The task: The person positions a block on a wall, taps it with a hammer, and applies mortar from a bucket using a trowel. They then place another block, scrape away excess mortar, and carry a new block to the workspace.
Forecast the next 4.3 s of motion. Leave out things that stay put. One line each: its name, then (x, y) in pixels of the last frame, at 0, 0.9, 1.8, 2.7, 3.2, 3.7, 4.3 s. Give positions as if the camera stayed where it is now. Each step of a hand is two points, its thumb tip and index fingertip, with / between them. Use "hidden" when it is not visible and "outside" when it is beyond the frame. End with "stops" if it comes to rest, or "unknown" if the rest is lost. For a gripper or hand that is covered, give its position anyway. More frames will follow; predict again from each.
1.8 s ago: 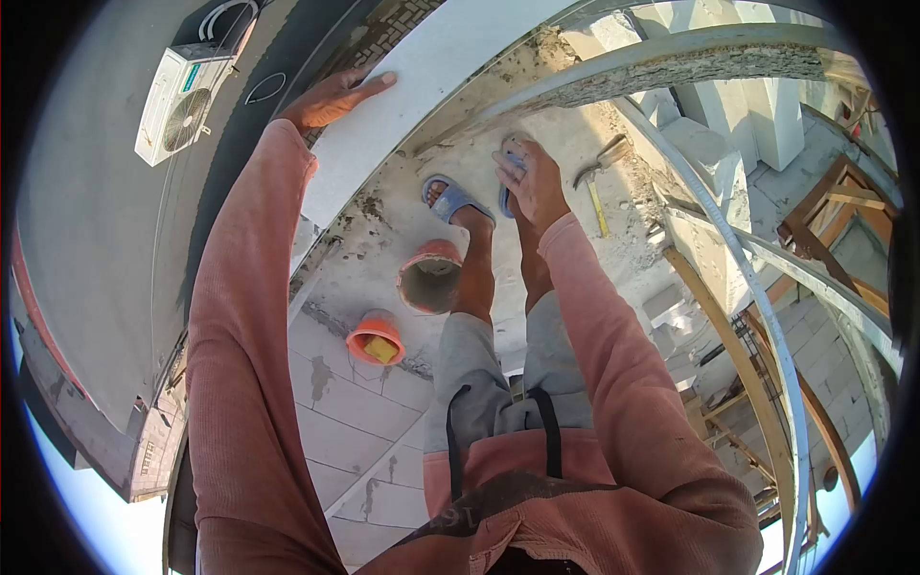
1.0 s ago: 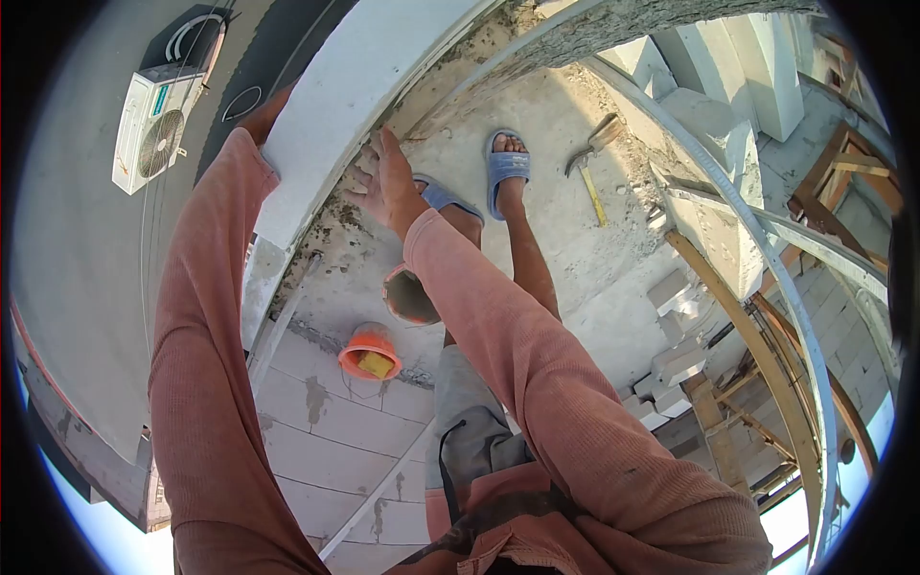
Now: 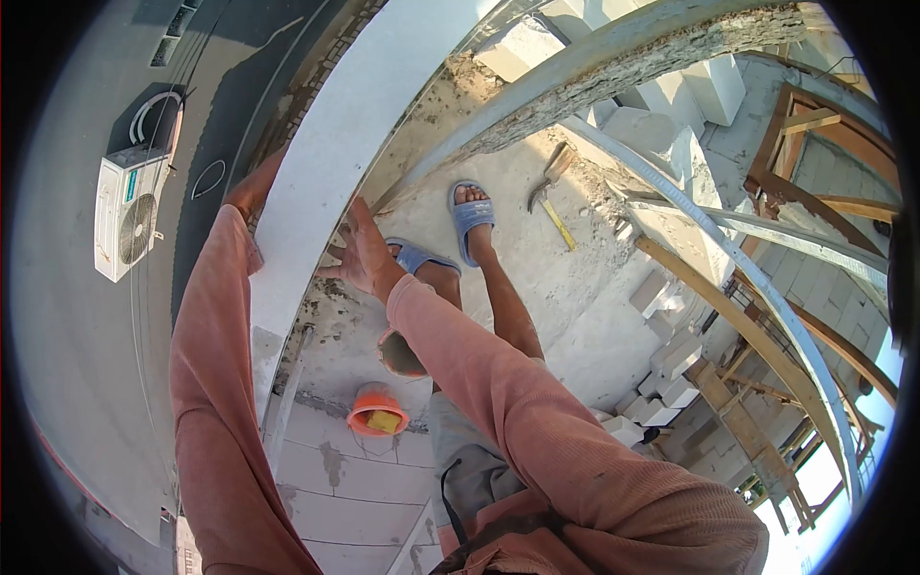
large white concrete block: (338, 137) (347, 143) (354, 128) (359, 131) (352, 125) (336, 122) (363, 84)
left hand: (313, 136)/(331, 139) (325, 67)/(340, 71) (371, 101)/(340, 77) (348, 94)/(332, 87) (332, 153)/(312, 115) (334, 152)/(319, 103) (330, 155)/(318, 112)

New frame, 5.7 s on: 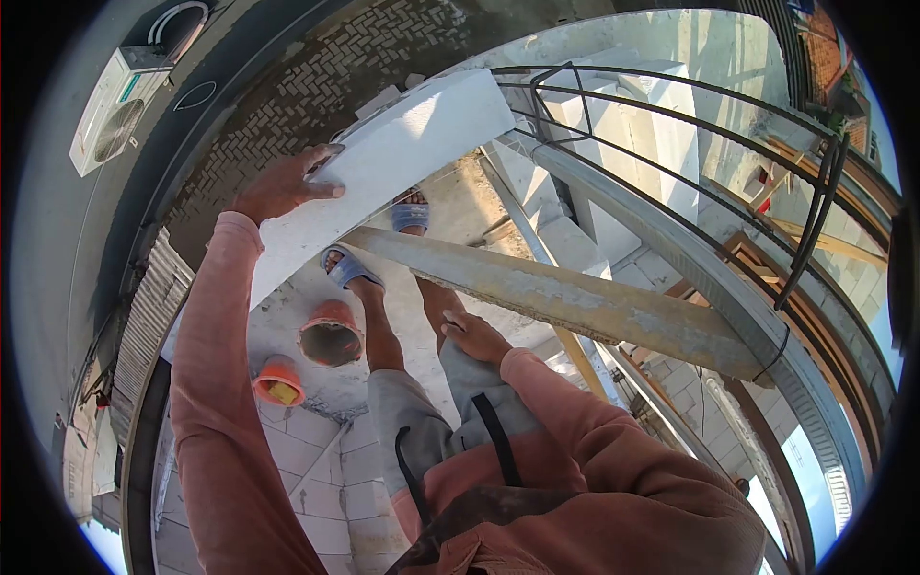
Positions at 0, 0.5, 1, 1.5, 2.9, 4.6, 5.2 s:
large white concrete block: (381, 165) (345, 196) (298, 249) (270, 265) (309, 181) (302, 211) (374, 168)
left hand: (340, 192)/(336, 147) (297, 186)/(296, 184) (205, 304)/(195, 282) (319, 391)/(324, 376) (266, 266)/(273, 236) (217, 361)/(210, 343) (338, 201)/(314, 149)
right hand: (445, 328)/(448, 313) (440, 340)/(444, 322) (380, 365)/(382, 340) (181, 275)/(193, 240) unknown

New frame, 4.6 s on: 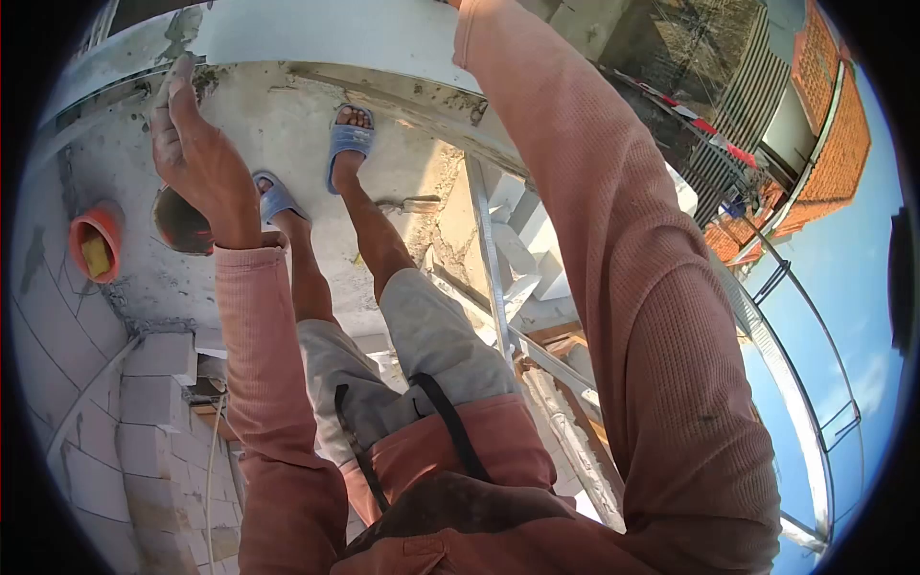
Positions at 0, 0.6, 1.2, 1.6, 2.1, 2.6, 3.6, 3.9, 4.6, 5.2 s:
large white concrete block: (388, 36) (497, 75) (465, 55) (448, 54) (441, 53) (449, 56) (398, 33) (427, 34) (433, 56) (483, 61)
yellow-handled claw hammer: (377, 230) (377, 230) (377, 230) (377, 230) (377, 230) (377, 230) (375, 220) (372, 230) (617, 8) (582, 8)
left hand: (175, 62)/(176, 37) (499, 67)/(503, 16) (494, 78)/(501, 26) (493, 82)/(502, 23) (488, 80)/(498, 21) (492, 81)/(502, 22) (484, 22)/outside (489, 61)/(471, 17) (491, 75)/(477, 25) (491, 71)/(481, 22)
right hand: outside (371, 268)/(376, 265) (290, 315)/(302, 299) (279, 318)/(290, 301) (285, 314)/(295, 301) (305, 306)/(303, 298) (371, 229)/(380, 227) (367, 238)/(371, 242) (639, 109)/(627, 73) (596, 19)/(592, 20)

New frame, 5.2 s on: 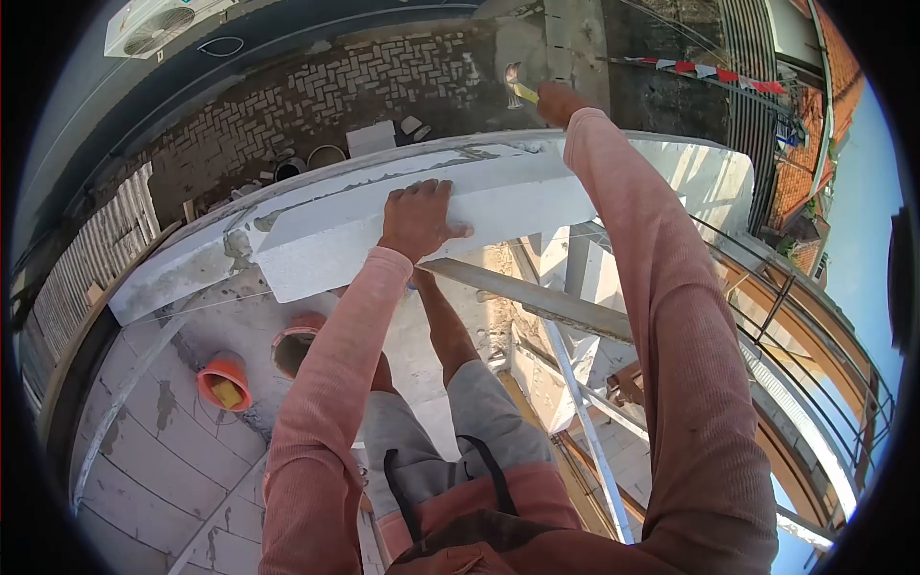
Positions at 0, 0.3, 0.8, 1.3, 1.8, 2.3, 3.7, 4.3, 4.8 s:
large white concrete block: (467, 204) (465, 209) (449, 213) (439, 215) (435, 208) (432, 209) (405, 204) (399, 205) (396, 204)
yellow-handled claw hammer: (526, 93) (519, 136) (534, 118) (566, 141) (561, 130) (563, 216) (491, 274) (485, 276) (449, 379)
left hand: (468, 231)/(444, 187) (469, 231)/(446, 186) (469, 233)/(456, 181) (470, 232)/(459, 181) (469, 233)/(460, 182) (457, 234)/(460, 178) (455, 248)/(459, 183) (457, 250)/(453, 185) (449, 236)/(453, 180)
right hand: (539, 104)/(540, 102) (536, 136)/(533, 135) (555, 130)/(558, 132) (588, 155)/(589, 159) (585, 150)/(585, 149) (533, 251)/(528, 243) (461, 286)/(447, 296) (455, 291)/(439, 298) (439, 394)/(442, 401)

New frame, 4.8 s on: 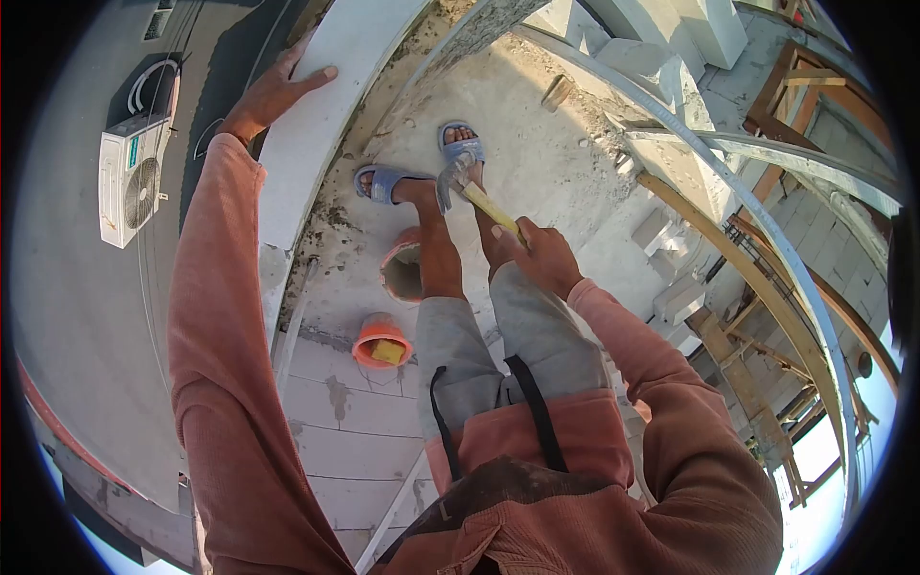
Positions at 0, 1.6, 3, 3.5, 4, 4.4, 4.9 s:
large white concrete block: (333, 93) (422, 4) stops
yellow-handled claw hammer: (484, 206) hidden (486, 159) (521, 121) (501, 88) (515, 102) (515, 102)

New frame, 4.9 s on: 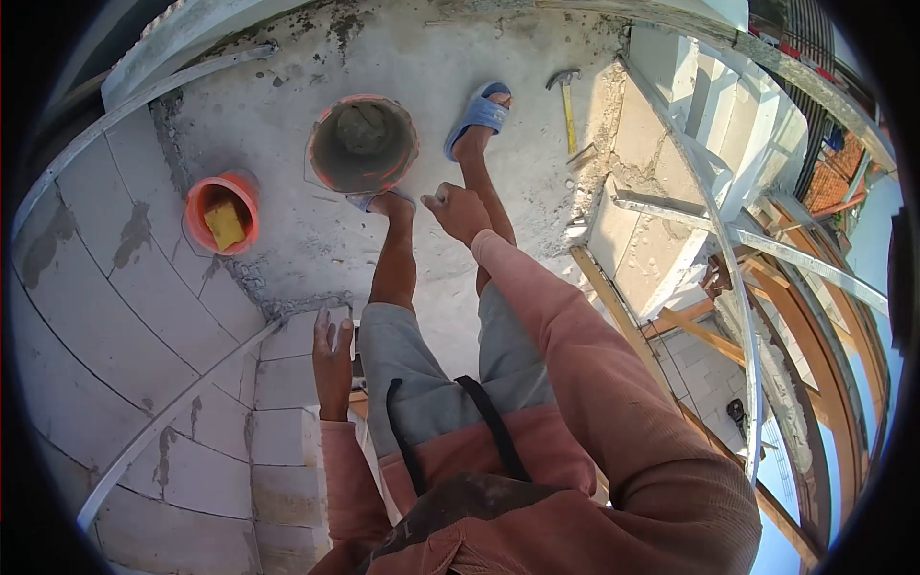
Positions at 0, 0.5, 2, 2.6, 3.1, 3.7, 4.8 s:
wooden-handled steel trowel: hidden hidden (366, 352) (377, 356) (479, 189) (554, 229) (630, 22)
left hand: (349, 323)/(326, 306) (401, 349)/(386, 339) (374, 354)/(384, 350) (413, 378)/(417, 365) (443, 351)/(426, 334) (392, 369)/(336, 321) (446, 345)/(394, 297)
right hand: (431, 195)/(446, 205) (494, 205)/(513, 208) (452, 337)/(458, 329) (411, 376)/(411, 345) (486, 235)/(494, 227) (545, 253)/(529, 255) (605, 16)/(608, 22)

